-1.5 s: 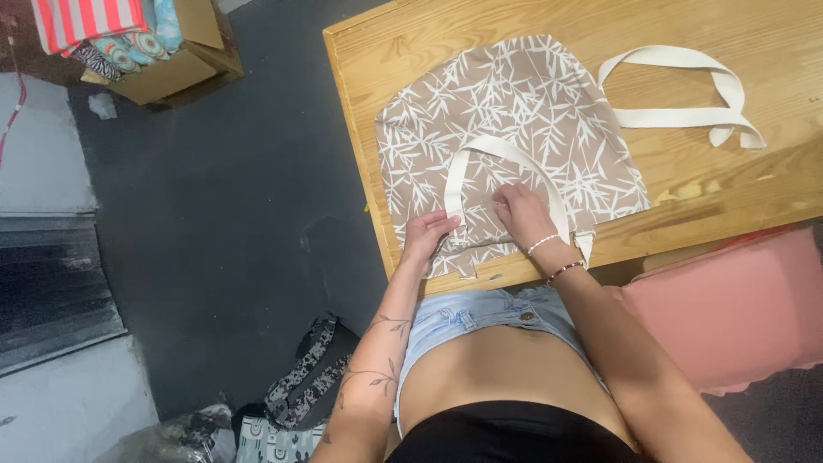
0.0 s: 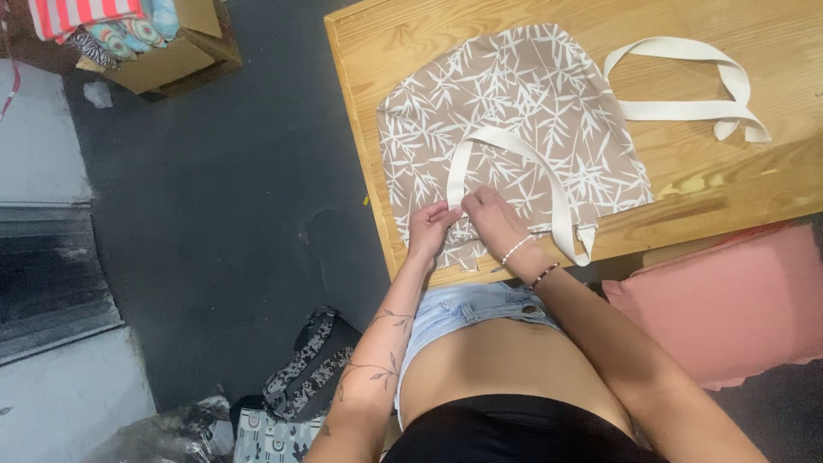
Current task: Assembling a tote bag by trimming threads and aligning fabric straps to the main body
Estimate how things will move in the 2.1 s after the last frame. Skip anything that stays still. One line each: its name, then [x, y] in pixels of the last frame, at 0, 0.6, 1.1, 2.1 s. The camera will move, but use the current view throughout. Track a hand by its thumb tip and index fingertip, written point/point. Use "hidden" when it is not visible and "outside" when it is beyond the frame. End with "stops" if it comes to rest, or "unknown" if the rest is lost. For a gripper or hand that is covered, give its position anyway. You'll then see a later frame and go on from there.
left hand: [461, 211]/[454, 201] [452, 216]/[452, 208] [449, 211]/[453, 209] [521, 217]/[521, 213]
right hand: [463, 207]/[468, 213] [469, 215]/[468, 204] [466, 215]/[471, 201] [574, 245]/[588, 232]

